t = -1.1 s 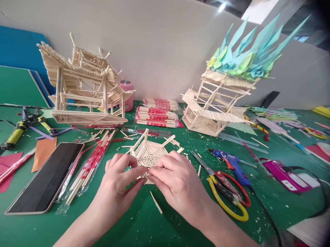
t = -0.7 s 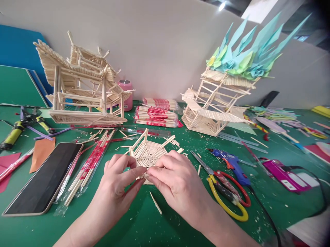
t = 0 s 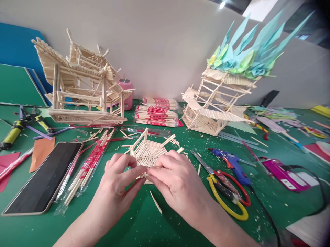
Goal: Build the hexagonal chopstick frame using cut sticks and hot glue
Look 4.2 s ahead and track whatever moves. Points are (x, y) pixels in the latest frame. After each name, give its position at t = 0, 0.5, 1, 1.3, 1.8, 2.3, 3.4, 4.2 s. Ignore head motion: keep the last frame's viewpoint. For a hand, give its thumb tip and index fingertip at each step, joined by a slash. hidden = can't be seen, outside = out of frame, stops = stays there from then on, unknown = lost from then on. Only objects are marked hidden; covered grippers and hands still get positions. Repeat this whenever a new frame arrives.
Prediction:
hexagonal chopstick frame: (152, 156) (152, 157) (163, 154) stops
left hand: (140, 174)/(149, 171) (141, 177)/(148, 167) (164, 173)/(168, 173) (164, 173)/(168, 175) (164, 173)/(167, 177) (164, 173)/(167, 178) (163, 177)/(168, 171) (165, 172)/(170, 177)
right hand: (149, 173)/(153, 182) (152, 178)/(150, 171) (172, 180)/(172, 169) (169, 176)/(167, 175) (171, 174)/(166, 176) (171, 174)/(166, 176) (168, 179)/(166, 165) (170, 175)/(165, 172)

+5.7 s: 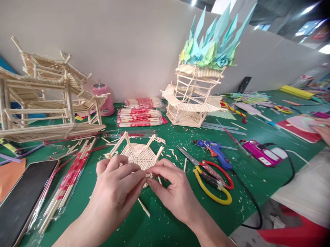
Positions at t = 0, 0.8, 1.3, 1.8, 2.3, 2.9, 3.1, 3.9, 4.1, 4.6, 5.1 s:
hexagonal chopstick frame: (139, 156) (134, 164) (138, 157) (138, 153) (139, 155) (137, 157) stops
left hand: (141, 177)/(148, 175) (124, 180)/(127, 180) (133, 151)/(133, 153) (136, 143)/(134, 148) (137, 144)/(135, 149) (138, 146)/(136, 152) (138, 146)/(137, 149) (138, 147)/(137, 151) (138, 147)/(136, 151) (138, 148)/(137, 150) (135, 147)/(134, 150)
right hand: (148, 177)/(142, 174) (146, 177)/(146, 184) (149, 158)/(155, 169) (150, 152)/(156, 165) (153, 148)/(150, 135) (142, 140)/(134, 131) (142, 140)/(134, 132) (139, 136)/(136, 137) (139, 136)/(137, 139) (139, 135)/(137, 140) (146, 136)/(142, 125)

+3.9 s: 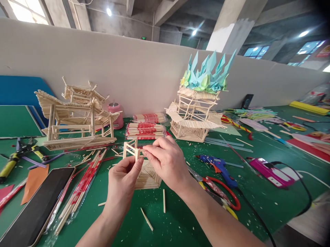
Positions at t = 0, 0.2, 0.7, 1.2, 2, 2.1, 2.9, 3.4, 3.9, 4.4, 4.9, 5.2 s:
left hand: (145, 159)/(143, 162) (145, 158)/(143, 162) (144, 159)/(143, 161) (142, 158)/(141, 161) (140, 163)/(133, 161) (137, 163)/(128, 159) (149, 155)/(154, 148) (139, 160)/(131, 146) (141, 159)/(139, 164) (142, 161)/(141, 168) (140, 163)/(140, 170) (130, 180)/(131, 182)
right hand: (146, 149)/(143, 150) (146, 149)/(144, 152) (146, 148)/(144, 153) (151, 150)/(149, 140) (155, 158)/(153, 162) (154, 158)/(152, 162) (157, 158)/(159, 169) (158, 155)/(156, 162) (158, 157)/(157, 163) (153, 157)/(144, 147) (151, 159)/(143, 148) (165, 174)/(163, 160)

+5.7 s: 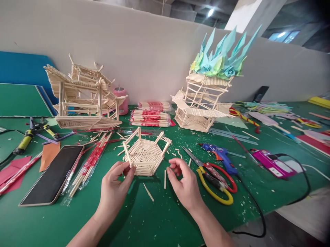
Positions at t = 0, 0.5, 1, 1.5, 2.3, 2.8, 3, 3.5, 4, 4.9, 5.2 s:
short cut wooden stick: (148, 192) (145, 194) (146, 174) (144, 173) (145, 170) (152, 162) (150, 159) (166, 156) (164, 165) (164, 169) (168, 172)
right hand: (171, 167)/(170, 163) (151, 194)/(150, 198) (149, 176)/(150, 183) (144, 174)/(146, 180) (148, 165)/(144, 174) (157, 158)/(151, 163) (154, 161)/(150, 160) (171, 158)/(166, 158) (169, 171)/(165, 168) (169, 173)/(165, 174) (173, 175)/(169, 178)

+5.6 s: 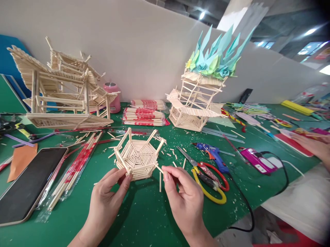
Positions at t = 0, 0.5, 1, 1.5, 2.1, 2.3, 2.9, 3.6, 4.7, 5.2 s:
short cut wooden stick: (161, 172) (161, 172) (158, 173) (155, 178) (158, 171) (158, 176) (167, 181) (165, 180) stops
black smartphone: (31, 185) (31, 185) (31, 185) (31, 185) (31, 185) (31, 185) (31, 185) (38, 180) (38, 182) (39, 186)
left hand: (130, 177)/(130, 178) (131, 177)/(131, 178) (131, 178)/(130, 179) (130, 177)/(129, 179) (129, 176)/(129, 177) (129, 176)/(129, 177) (70, 178)/(66, 182) (65, 159)/(48, 155) (61, 166)/(44, 157) (135, 206)/(146, 200)
right hand: (167, 175)/(161, 172) (166, 175)/(161, 173) (163, 176)/(156, 175) (160, 182)/(155, 179) (162, 177)/(157, 170) (162, 182)/(158, 175) (173, 189)/(168, 182) (171, 187)/(165, 181) stops

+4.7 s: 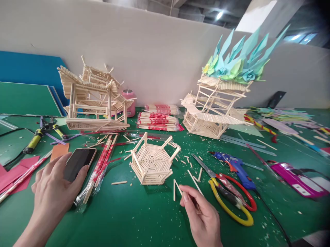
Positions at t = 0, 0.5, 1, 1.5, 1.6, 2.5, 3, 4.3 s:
short cut wooden stick: (179, 189) (179, 190) (179, 186) (203, 166) (199, 168) (188, 174) hidden (184, 171)
left hand: (87, 164)/(74, 155) (152, 212)/(163, 207) (155, 210)/(165, 205) (152, 204)/(160, 203) (151, 203)/(160, 202) (151, 201)/(158, 200) (141, 190)/(139, 182) (147, 179)/(144, 186)
right hand: (185, 196)/(180, 189) (186, 196)/(180, 190) (186, 194)/(181, 186) (209, 172)/(208, 167) (205, 173)/(203, 166) (196, 174)/(194, 167) (177, 179)/(173, 168) (233, 188)/(228, 180)

